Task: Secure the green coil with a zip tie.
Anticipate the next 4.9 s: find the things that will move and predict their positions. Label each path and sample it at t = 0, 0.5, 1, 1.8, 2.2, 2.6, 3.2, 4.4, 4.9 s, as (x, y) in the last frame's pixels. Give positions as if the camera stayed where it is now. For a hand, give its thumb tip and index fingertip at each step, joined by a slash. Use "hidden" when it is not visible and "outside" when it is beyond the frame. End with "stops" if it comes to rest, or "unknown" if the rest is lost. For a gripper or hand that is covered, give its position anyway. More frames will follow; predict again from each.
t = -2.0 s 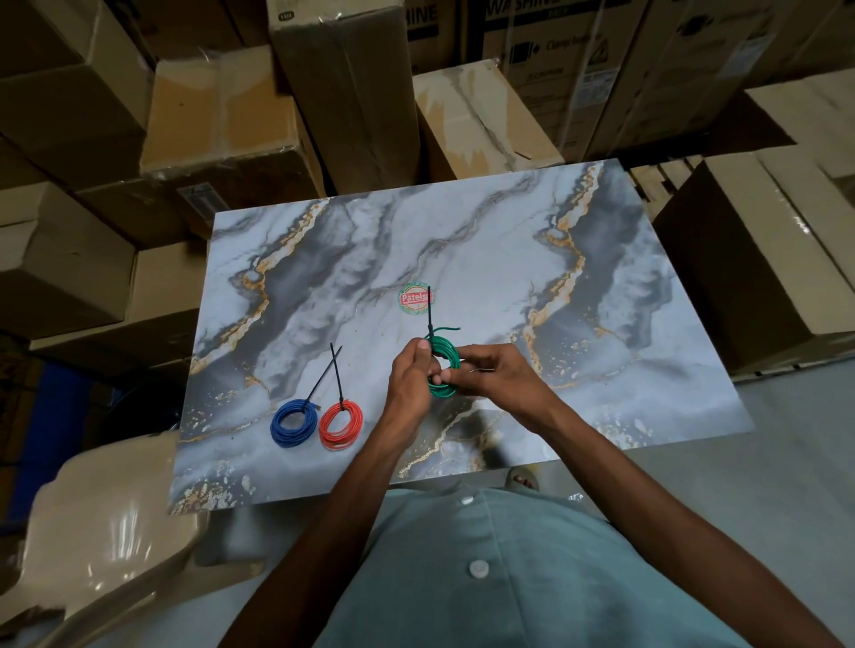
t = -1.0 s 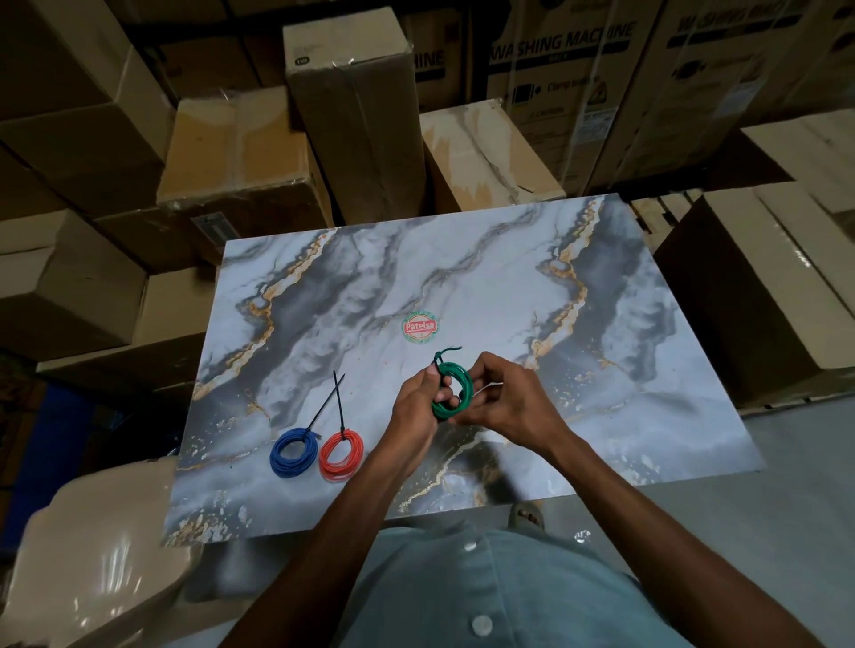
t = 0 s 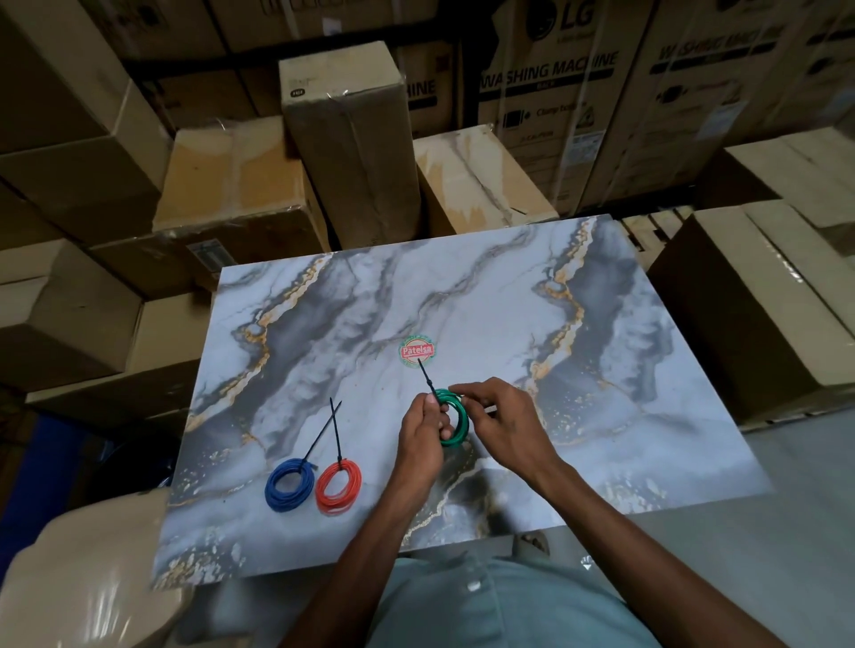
green wire coil with black zip tie: (449, 418) (456, 429) (460, 442) (446, 421) (440, 410) (459, 406) (443, 412) (461, 429) (442, 439)
left hand: (428, 395)/(448, 409) (439, 403)/(449, 426) (444, 412)/(459, 431) (426, 399)/(444, 415) (424, 391)/(443, 399) (446, 403)/(464, 411) (431, 414)/(441, 418) (451, 400)/(452, 440) (436, 406)/(443, 442)
right hand: (469, 397)/(452, 385) (464, 372)/(445, 393) (466, 379)/(458, 380) (448, 407)/(438, 396) (451, 392)/(437, 396) (471, 389)/(458, 394) (461, 404)/(463, 422) (482, 388)/(473, 390) (455, 411)/(448, 414)

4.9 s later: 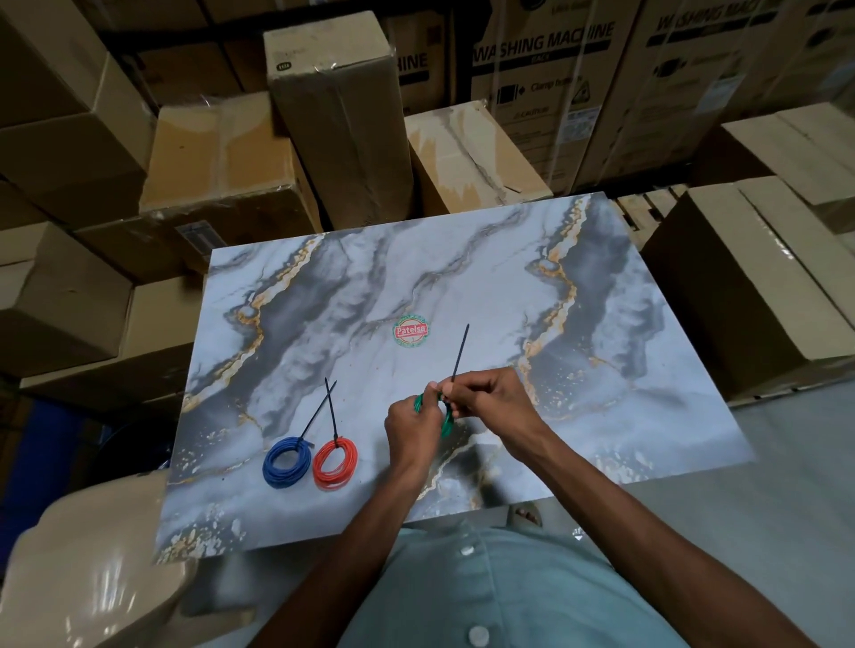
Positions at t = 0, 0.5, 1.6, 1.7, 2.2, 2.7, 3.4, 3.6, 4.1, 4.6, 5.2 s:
green wire coil with black zip tie: (436, 414) (437, 402) (449, 416) (449, 415) (442, 403) (438, 395) (440, 408) (449, 418) (453, 428) (438, 424) (441, 429)
left hand: (429, 383)/(436, 417) (415, 381)/(432, 407) (436, 384)/(449, 385) (433, 384)/(448, 387) (425, 374)/(441, 384) (421, 384)/(441, 380) (423, 385)/(443, 384) (435, 394)/(455, 393) (450, 400)/(463, 405) (437, 395)/(445, 399) (438, 404)/(443, 408)
right hand: (447, 388)/(441, 390) (442, 386)/(442, 379) (459, 381)/(449, 387) (456, 392)/(449, 386) (444, 429)/(459, 416) (436, 418)/(448, 414) (446, 378)/(456, 392) (453, 359)/(452, 362) (453, 365)/(449, 359) (445, 357)/(437, 354) (443, 365)/(430, 364)

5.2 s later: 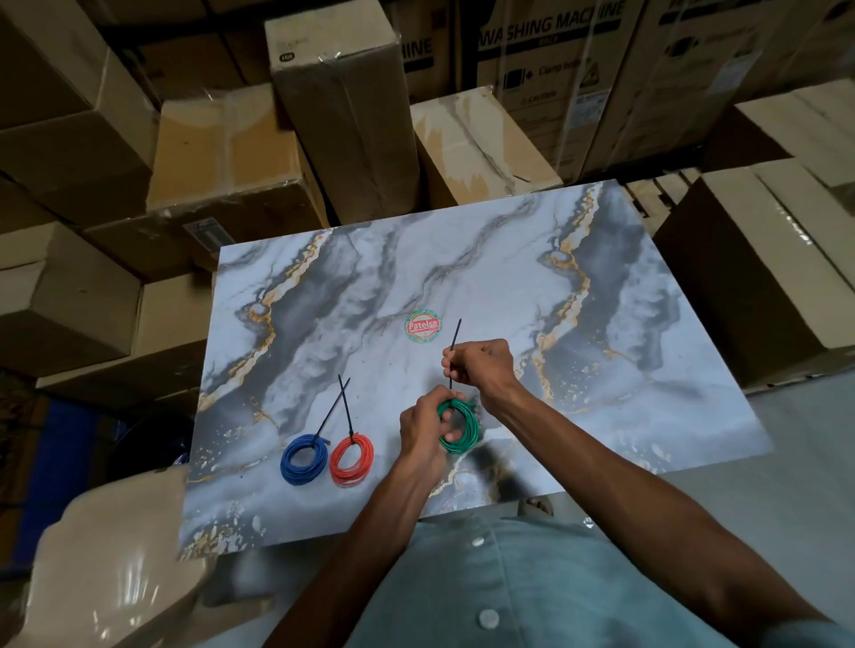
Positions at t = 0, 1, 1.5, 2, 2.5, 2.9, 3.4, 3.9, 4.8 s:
green wire coil with black zip tie: (458, 425) (407, 413) (401, 427) (399, 429) (402, 428) stops
left hand: (455, 400)/(460, 404) (387, 416)/(386, 403) (380, 442)/(383, 429) (381, 439)/(385, 427) (368, 424)/(375, 414) (381, 375)/(388, 366) (373, 391)/(382, 393) (381, 431)/(387, 427) (386, 424)/(391, 408)
right hand: (457, 360)/(445, 359) (415, 412)/(419, 406) (412, 422)/(413, 421) (431, 395)/(435, 422) (444, 386)/(438, 403) (452, 355)/(455, 382) (409, 388)/(422, 414) (418, 435)/(421, 425) (399, 438)/(417, 428)

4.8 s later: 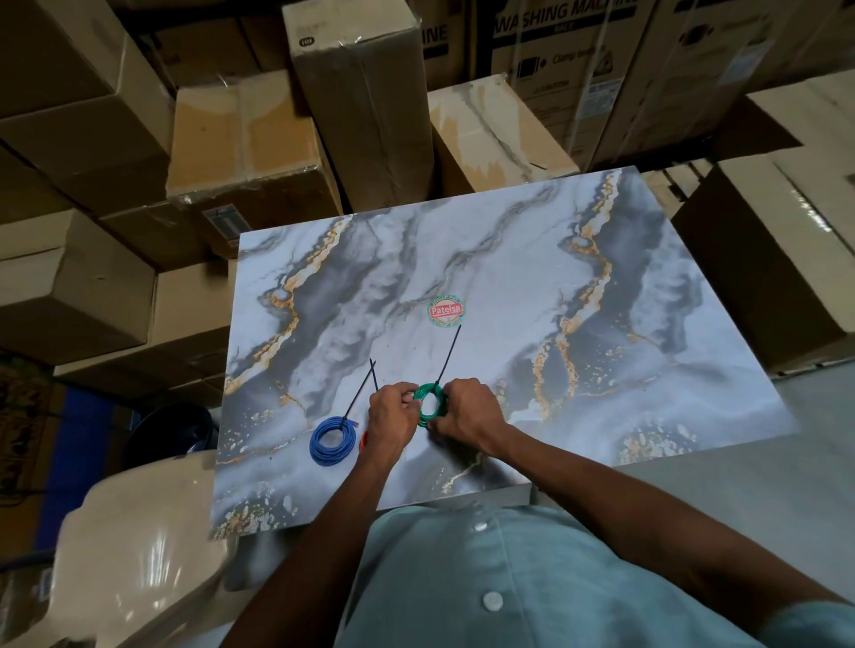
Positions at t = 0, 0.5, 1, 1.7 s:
green wire coil with black zip tie: (429, 405) (434, 400) (429, 386) (427, 399)
left hand: (414, 406)/(417, 391) (431, 407)/(423, 396) (412, 370)/(418, 371) (418, 383)/(421, 396)
right hand: (427, 420)/(445, 410) (426, 421)/(442, 394) (423, 401)/(422, 399) (433, 399)/(435, 399)

